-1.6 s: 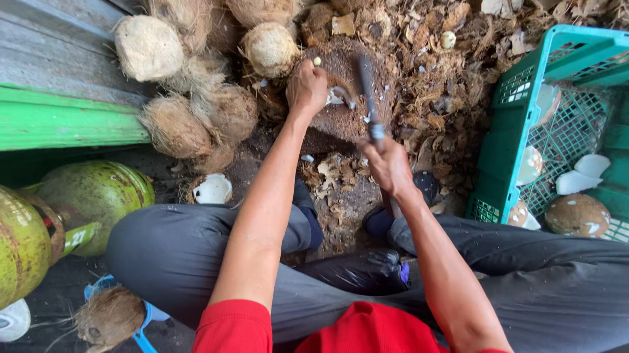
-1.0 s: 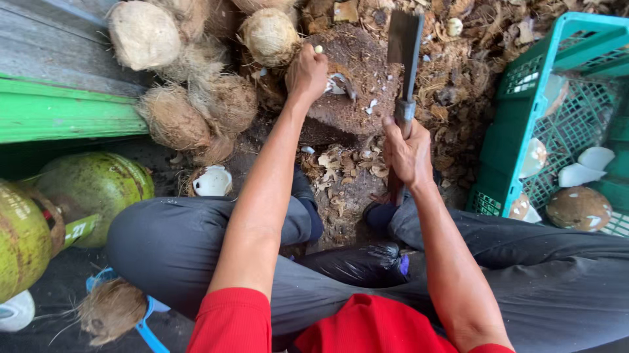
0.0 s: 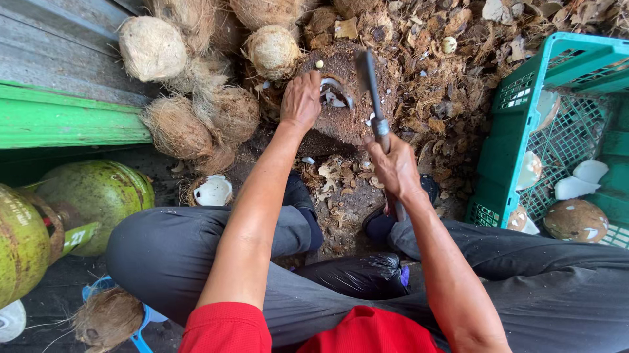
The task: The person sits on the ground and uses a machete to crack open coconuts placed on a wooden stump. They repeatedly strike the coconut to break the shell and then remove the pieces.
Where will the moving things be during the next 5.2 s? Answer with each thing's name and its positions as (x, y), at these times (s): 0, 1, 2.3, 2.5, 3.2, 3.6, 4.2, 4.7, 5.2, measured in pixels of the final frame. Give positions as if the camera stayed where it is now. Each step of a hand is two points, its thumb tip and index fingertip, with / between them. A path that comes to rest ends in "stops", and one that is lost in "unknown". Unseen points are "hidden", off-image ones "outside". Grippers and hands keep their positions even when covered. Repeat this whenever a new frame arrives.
machete with a wooden handle: (378, 113) (383, 106) (396, 99) (366, 113) (380, 101) (407, 126) (390, 129) (374, 130) (383, 127)
curved coconut piece with shell: (337, 87) (343, 86) (341, 88) (340, 85) (339, 88) (342, 85) (337, 97) (335, 99) (333, 100)
left hand: (308, 86)/(312, 78) (316, 84)/(319, 76) (313, 86)/(317, 78) (313, 87)/(315, 77) (311, 83)/(313, 75) (324, 95)/(322, 96) (312, 94)/(313, 91) (310, 98)/(311, 93) (304, 99)/(305, 95)
right hand: (370, 140)/(380, 157) (376, 132)/(387, 150) (382, 127)/(392, 150) (363, 139)/(374, 152) (373, 126)/(384, 144) (390, 153)/(397, 167) (379, 154)/(387, 164) (362, 150)/(374, 166) (370, 153)/(375, 163)

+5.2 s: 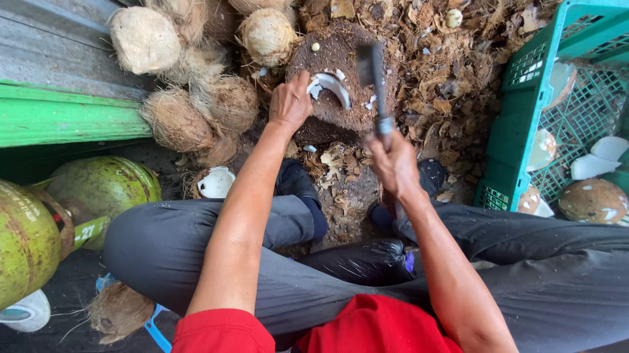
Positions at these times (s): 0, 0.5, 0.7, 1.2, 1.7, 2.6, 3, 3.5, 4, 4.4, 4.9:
machete with a wooden handle: (381, 109) (368, 111) (365, 112) (370, 101) (366, 108) (387, 86) (365, 93) (367, 102) (368, 107) (379, 102) (360, 86)
curved coconut piece with shell: (331, 84) (334, 84) (334, 82) (336, 79) (336, 80) (338, 80) (338, 78) (339, 78) (335, 75) (328, 72) (333, 70)
left hand: (301, 84)/(302, 81) (305, 86)/(306, 79) (301, 90)/(304, 83) (304, 77)/(310, 72) (308, 79)/(314, 71) (309, 77)/(313, 76) (306, 79)/(314, 73) (308, 74)/(314, 74) (311, 78)/(305, 70) (300, 70)/(301, 69) (306, 66)/(307, 63)
right hand: (369, 137)/(374, 147) (364, 133)/(365, 147) (359, 135)/(372, 149) (368, 135)/(371, 141) (357, 132)/(370, 148) (373, 120)/(381, 131) (363, 125)/(372, 142) (359, 128)/(369, 144) (361, 133)/(375, 149) (371, 131)/(385, 148) (358, 115)/(371, 132)

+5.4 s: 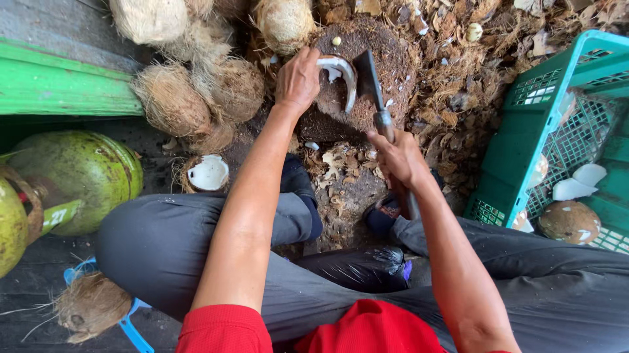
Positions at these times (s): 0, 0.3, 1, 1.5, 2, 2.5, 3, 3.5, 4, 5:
machete with a wooden handle: (379, 107) (436, 113) (385, 117) (386, 119) (390, 119) (383, 118) (377, 118) (362, 110) (385, 98) (389, 95)
curved coconut piece with shell: (342, 71) (340, 55) (329, 82) (345, 104) (350, 86) (339, 87) (314, 88) (332, 88) (345, 87) (348, 88)
left hand: (316, 64)/(316, 60) (321, 41)/(330, 22) (328, 112)/(329, 97) (323, 126)/(333, 117) (334, 114)/(334, 111) (330, 75)/(336, 79) (287, 71)/(292, 78) (302, 65)/(306, 74) (320, 67)/(315, 72) (322, 68)/(315, 74)
right hand: (373, 135)/(381, 152) (417, 135)/(420, 152) (371, 143)/(376, 160) (371, 143)/(375, 161) (375, 143)/(379, 160) (374, 143)/(380, 162) (369, 143)/(375, 150) (358, 136)/(370, 149) (376, 127)/(385, 139) (382, 128)/(387, 138)

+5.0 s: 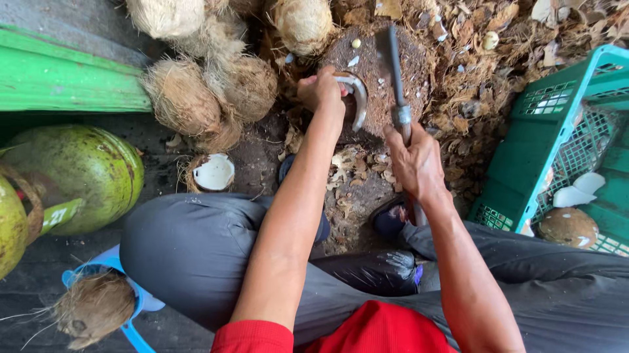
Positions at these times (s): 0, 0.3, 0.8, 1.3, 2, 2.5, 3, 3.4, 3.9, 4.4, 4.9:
machete with a wooden handle: (400, 100) (381, 113) (384, 113) (378, 115) (380, 112) (390, 103) (390, 109) (402, 100) (388, 100) (406, 95) (401, 106)
curved coconut piece with shell: (355, 90) (353, 90) (356, 88) (358, 90) (352, 89) (362, 80) (361, 87) (360, 87) (360, 81) (354, 74) (356, 80)
left hand: (330, 69)/(322, 75) (328, 66)/(319, 75) (331, 66)/(328, 72) (334, 62)/(336, 66) (332, 61)/(335, 60) (335, 62)/(324, 70) (341, 57)/(330, 67) (339, 63)/(326, 72) (357, 117)/(351, 104) (364, 111)/(360, 98) (360, 121)/(358, 120)
right hand: (392, 132)/(396, 142) (372, 134)/(385, 139) (378, 136)/(386, 150) (373, 137)/(383, 145) (376, 132)/(384, 150) (388, 132)/(386, 144) (393, 132)/(396, 146) (394, 131)/(396, 147) (384, 129)/(389, 146) (395, 124)/(400, 142) (392, 134)/(395, 152)

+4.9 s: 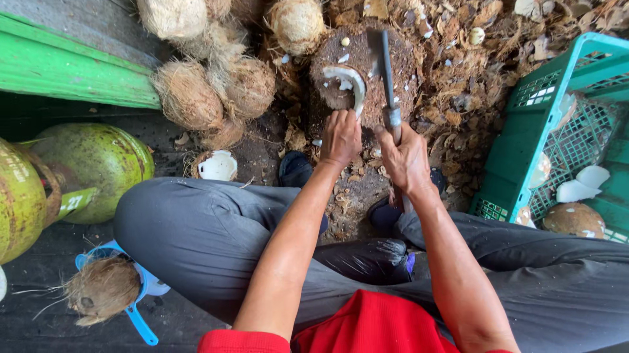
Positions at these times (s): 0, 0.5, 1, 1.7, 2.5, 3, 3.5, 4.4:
machete with a wooden handle: (390, 102) (388, 94) (382, 95) (380, 124) (375, 129) (411, 110) (385, 121) (405, 115)
curved coconut piece with shell: (351, 81) (349, 81) (352, 75) (350, 89) (350, 89) (353, 75) (365, 97) (370, 90)
small oval coconut chunk: hidden hidden hidden (311, 71) (602, 154) stops
left hand: (356, 120)/(354, 119) (357, 119)/(354, 120) (356, 118)/(353, 118) (313, 69)/(315, 81) (325, 73)/(331, 100) (351, 73)/(352, 76) (353, 83)/(363, 95) (364, 82)/(365, 102)
right hand: (382, 129)/(387, 146) (383, 126)/(387, 141) (378, 124)/(389, 141) (377, 145)/(387, 155) (371, 149)/(385, 155) (398, 135)/(399, 154) (379, 142)/(386, 160) (397, 137)/(394, 152)

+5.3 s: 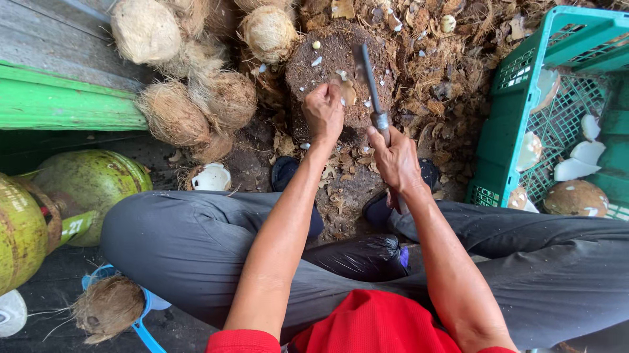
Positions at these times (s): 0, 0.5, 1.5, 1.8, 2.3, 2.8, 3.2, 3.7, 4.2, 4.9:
machete with a wooden handle: (376, 107) (376, 109) (365, 108) (373, 109) (394, 105) (382, 120) (379, 116) (376, 116) (376, 129) (368, 143)
curved coconut piece with shell: (344, 91) (340, 89) (346, 88) (351, 84) (336, 60) (332, 62) (345, 67) (279, 67) (315, 74) (315, 74)
left hand: (336, 80)/(339, 103) (329, 77)/(328, 102) (343, 83)/(347, 95) (335, 83)/(343, 96) (313, 63)/(298, 54) (340, 76)/(331, 69) (333, 70)/(340, 79) (271, 56)/(271, 70) (340, 27)/(323, 43) (363, 5)/outside
right hand: (372, 132)/(377, 149) (372, 133)/(379, 153) (358, 128)/(372, 142) (371, 132)/(373, 145) (388, 126)/(394, 145) (374, 139)/(384, 159) (372, 135)/(377, 157) (367, 135)/(375, 153) (365, 147)/(375, 166) (357, 159)/(362, 171)

